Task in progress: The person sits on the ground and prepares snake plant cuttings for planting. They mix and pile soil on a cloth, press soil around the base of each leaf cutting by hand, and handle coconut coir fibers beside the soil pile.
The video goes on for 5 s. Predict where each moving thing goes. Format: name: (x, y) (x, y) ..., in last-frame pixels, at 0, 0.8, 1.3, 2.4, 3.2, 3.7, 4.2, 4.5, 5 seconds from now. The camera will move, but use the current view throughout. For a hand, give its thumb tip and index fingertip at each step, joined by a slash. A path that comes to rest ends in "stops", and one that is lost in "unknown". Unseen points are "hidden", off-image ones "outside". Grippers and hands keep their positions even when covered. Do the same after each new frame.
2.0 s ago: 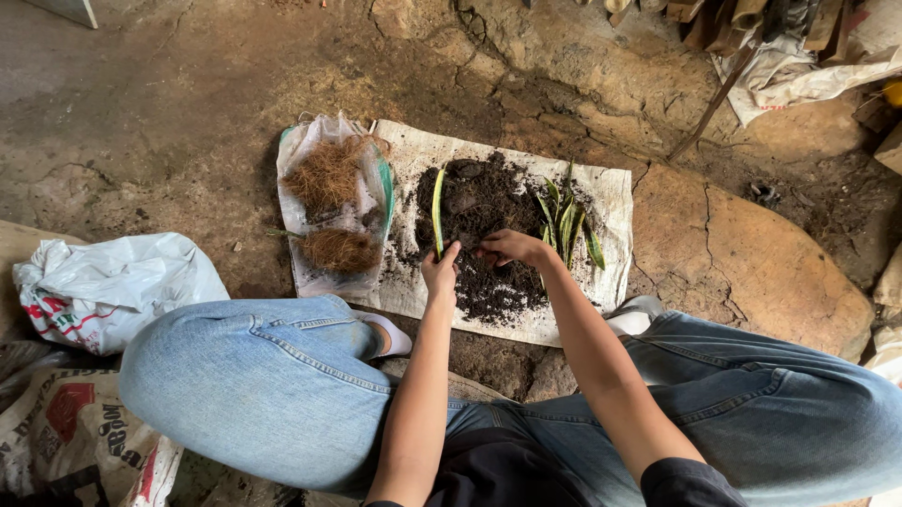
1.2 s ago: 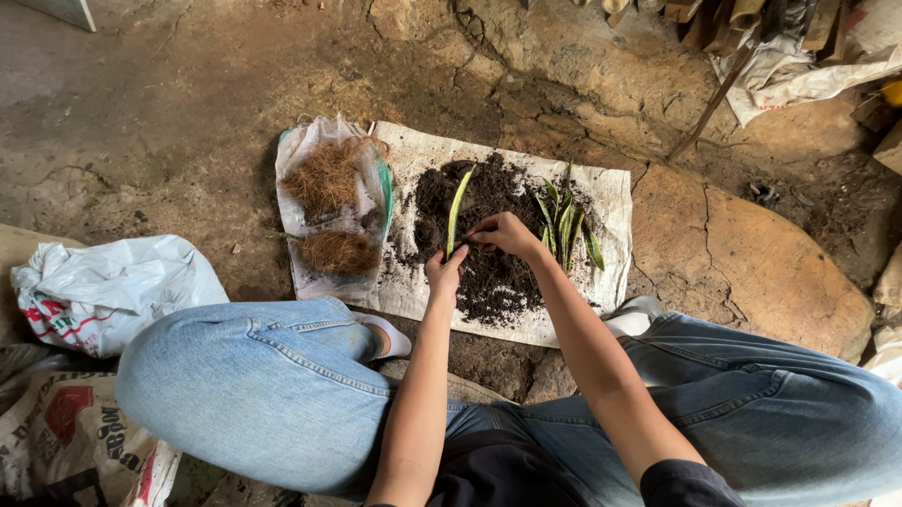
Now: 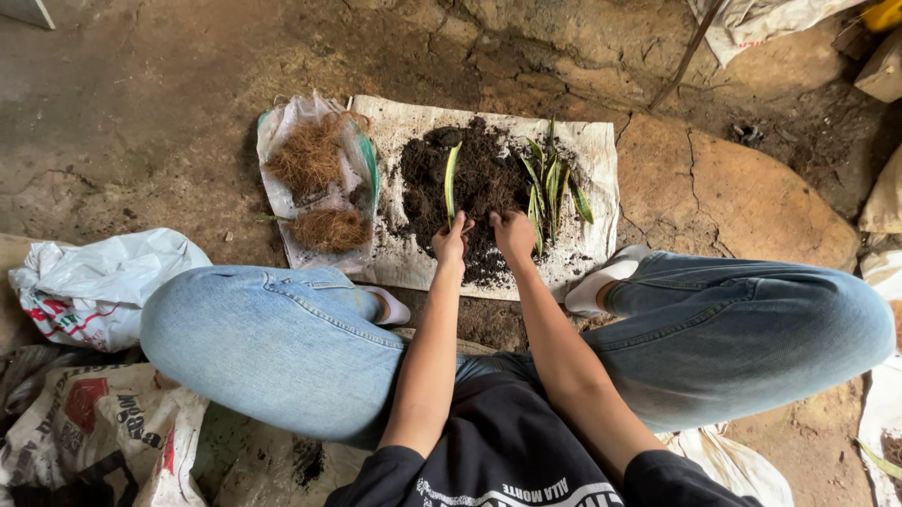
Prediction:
yellow-edged snake plant leaf cutting: (450, 186) (464, 184) (477, 190) (471, 186) (473, 187) (468, 183) (437, 186) (422, 184) (434, 173)
left hand: (463, 201)/(466, 210) (472, 203)/(477, 220) (489, 215)/(487, 220) (486, 210)/(478, 212) (481, 212)/(479, 212) (471, 210)/(475, 218) (449, 203)/(461, 201) (445, 194)/(452, 191) (438, 195)/(453, 185)
right hand: (488, 206)/(499, 210) (481, 201)/(476, 203) (479, 203)/(478, 213) (488, 197)/(477, 201) (530, 193)/(518, 215) (468, 221)/(464, 198) (475, 207)/(475, 203) (475, 200)/(472, 197) (460, 214)/(459, 208)

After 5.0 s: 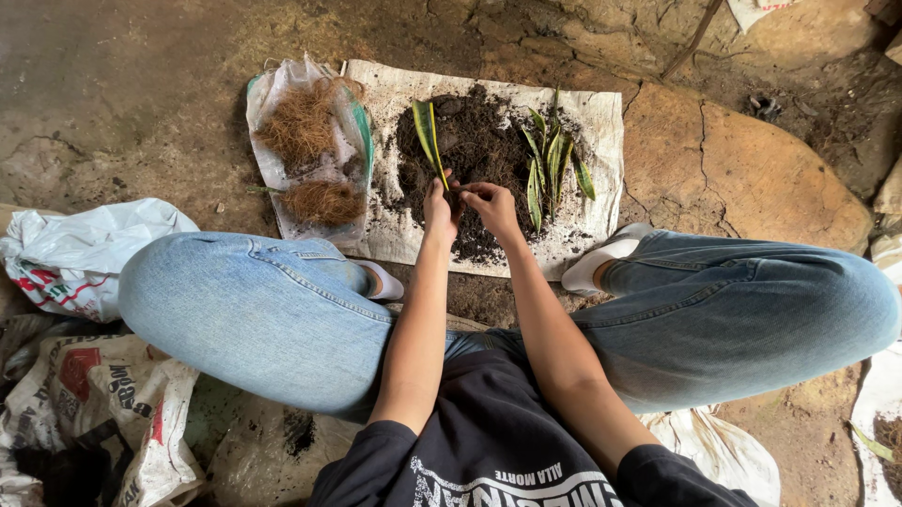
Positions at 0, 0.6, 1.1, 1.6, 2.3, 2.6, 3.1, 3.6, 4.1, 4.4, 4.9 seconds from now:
yellow-edged snake plant leaf cutting: (430, 144) (443, 139) (426, 137) (423, 141) (421, 143) (421, 142) (429, 131) (426, 134) (426, 121) (464, 125) (527, 157)
left hand: (434, 167)/(449, 157) (443, 164)/(463, 167) (441, 160)/(454, 153) (439, 159)/(457, 158) (437, 157)/(456, 162) (438, 162)/(457, 160) (437, 157)/(461, 176) (423, 159)/(448, 182) (444, 147)/(467, 164) (505, 160)/(497, 160) (478, 176)/(460, 174)
right hand: (455, 187)/(455, 180) (458, 191)/(450, 179) (469, 171)/(464, 160) (451, 179)/(449, 167) (453, 190)/(443, 183) (468, 177)/(460, 168) (453, 188)/(452, 178) (470, 162)/(470, 154) (486, 153)/(474, 157) (477, 146)/(465, 167) (491, 171)/(487, 180)

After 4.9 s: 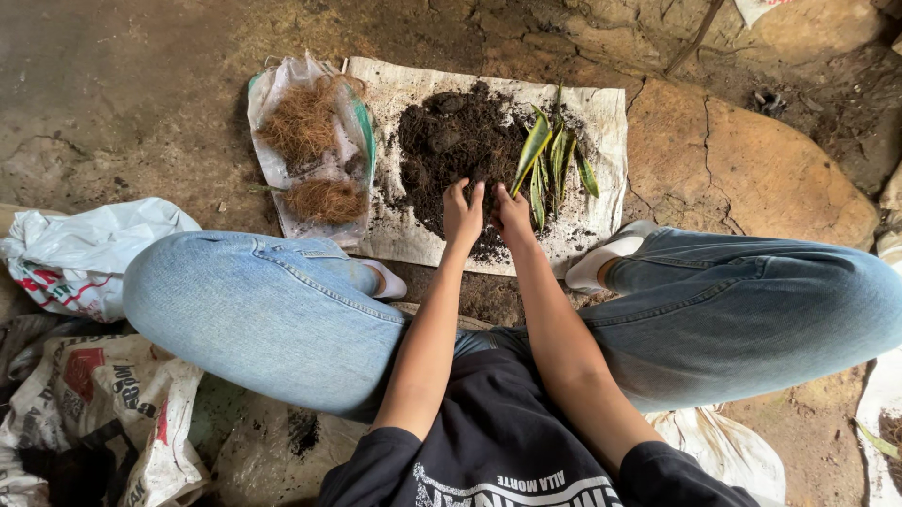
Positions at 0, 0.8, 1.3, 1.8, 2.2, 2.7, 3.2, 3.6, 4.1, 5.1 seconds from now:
yellow-edged snake plant leaf cutting: (531, 155) (516, 153) (538, 150) (539, 144) (527, 152) (525, 174) (426, 174) (389, 170) (403, 183) (420, 165)
left hand: (482, 174)/(463, 171) (489, 214)/(473, 204) (493, 216)/(476, 207) (494, 215)/(478, 205) (473, 176)/(476, 196) (497, 197)/(492, 190) (458, 183)/(462, 191) (432, 186)/(431, 183) (448, 199)/(447, 198) (449, 194)/(456, 194)
right hand: (495, 169)/(490, 178) (490, 172)/(480, 167) (504, 165)/(500, 153) (519, 153)/(517, 191) (510, 159)/(489, 186) (505, 156)/(482, 186) (476, 247)/(484, 239) (472, 211)/(476, 205) (452, 190)/(461, 183) (463, 163)/(461, 177)

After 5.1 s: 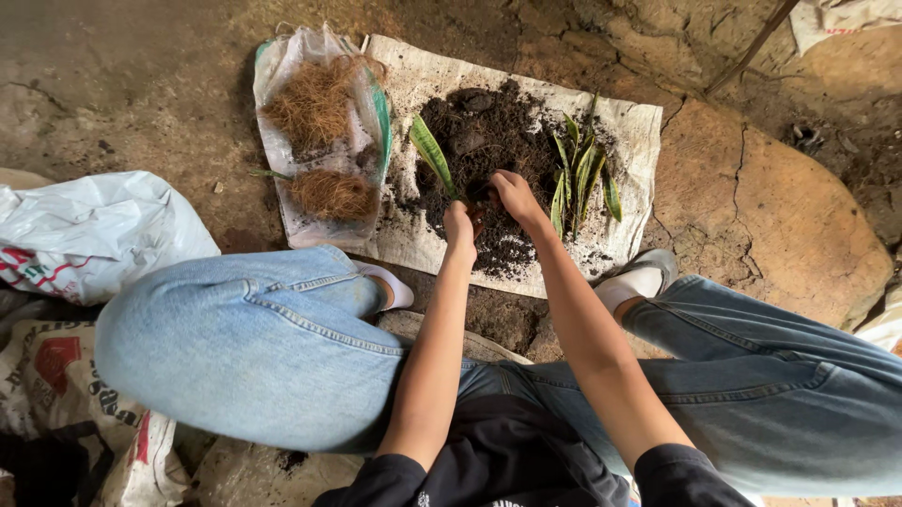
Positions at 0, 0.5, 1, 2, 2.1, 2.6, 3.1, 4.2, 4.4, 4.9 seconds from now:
yellow-edged snake plant leaf cutting: (435, 161) (413, 168) (405, 156) (447, 145) (453, 150) (457, 134) (487, 133) (510, 129) (499, 123) (481, 123)
left hand: (463, 195)/(470, 195) (467, 179)/(475, 176) (462, 180)/(457, 180) (496, 189)/(496, 171) (502, 197)/(496, 178) (489, 173)/(486, 168) (474, 178)/(498, 172) (495, 186)/(506, 169) (487, 177)/(503, 167) (473, 178)/(489, 161)
right hand: (485, 168)/(479, 182) (469, 194)/(473, 187) (502, 158)/(506, 156) (526, 181)/(517, 168) (521, 179)/(516, 164) (515, 173)/(514, 172) (504, 182)/(502, 172) (506, 186)/(504, 171) (497, 192)/(494, 180) (489, 200)/(492, 174)

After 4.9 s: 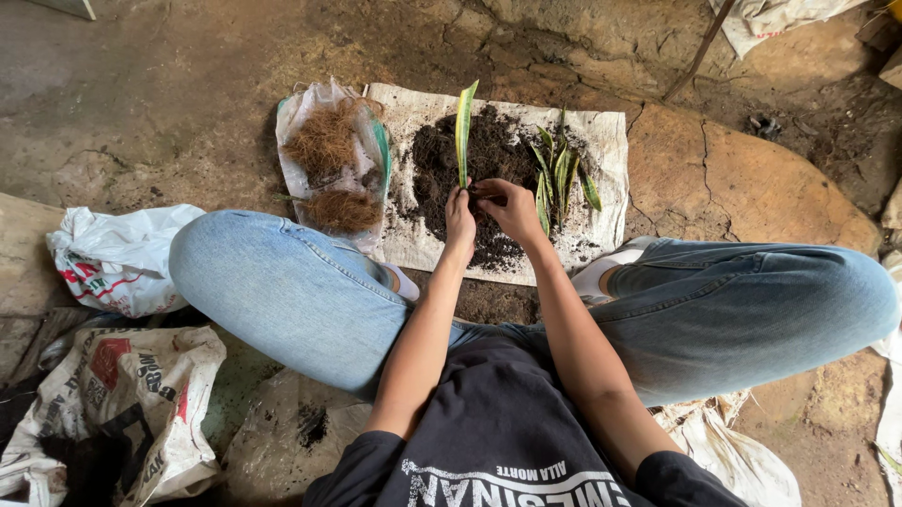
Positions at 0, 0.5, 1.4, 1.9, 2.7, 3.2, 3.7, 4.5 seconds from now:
left hand: (461, 184)/(474, 169) (473, 184)/(479, 169) (457, 181)/(479, 171) (454, 183)/(473, 176) (459, 178)/(476, 186) (444, 175)/(472, 191) (454, 175)/(475, 186) (457, 179)/(478, 182)
right hand: (475, 198)/(475, 176) (482, 193)/(478, 188) (475, 195)/(473, 192) (471, 195)/(468, 192) (473, 187)/(481, 173) (470, 214)/(471, 184) (472, 199)/(471, 186) (462, 216)/(466, 195)

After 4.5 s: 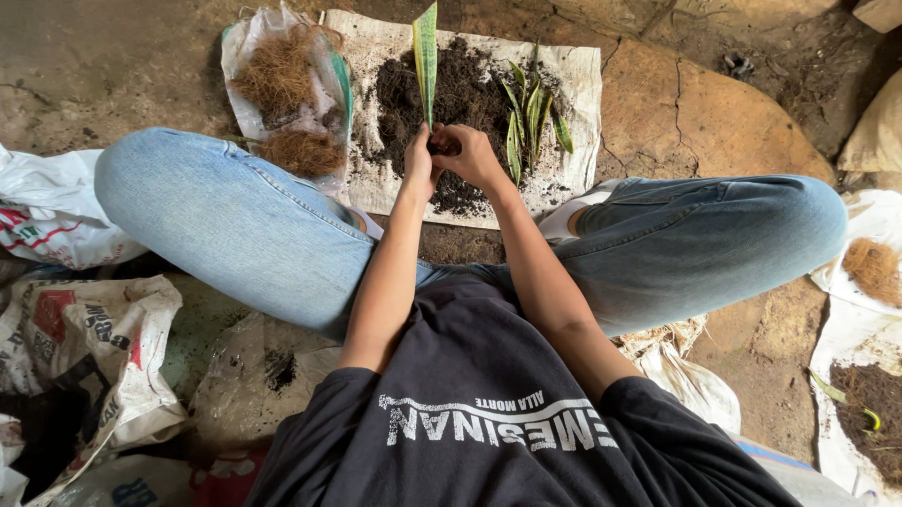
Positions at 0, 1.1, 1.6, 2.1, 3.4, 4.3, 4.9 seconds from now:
yellow-edged snake plant leaf cutting: (426, 68) (426, 66) (433, 66) (432, 61) (447, 65) (462, 78) (475, 78)
left hand: (423, 116)/(446, 121) (427, 115)/(445, 118) (428, 112)/(448, 114) (428, 105)/(449, 114) (438, 103)/(451, 132) (448, 113)/(467, 118) (463, 119)/(467, 115)
right hand: (428, 156)/(432, 133) (446, 128)/(445, 125) (438, 127)/(438, 114) (511, 85)/(497, 102) (453, 121)/(453, 116) (460, 101)/(448, 119) (466, 98)/(444, 121)

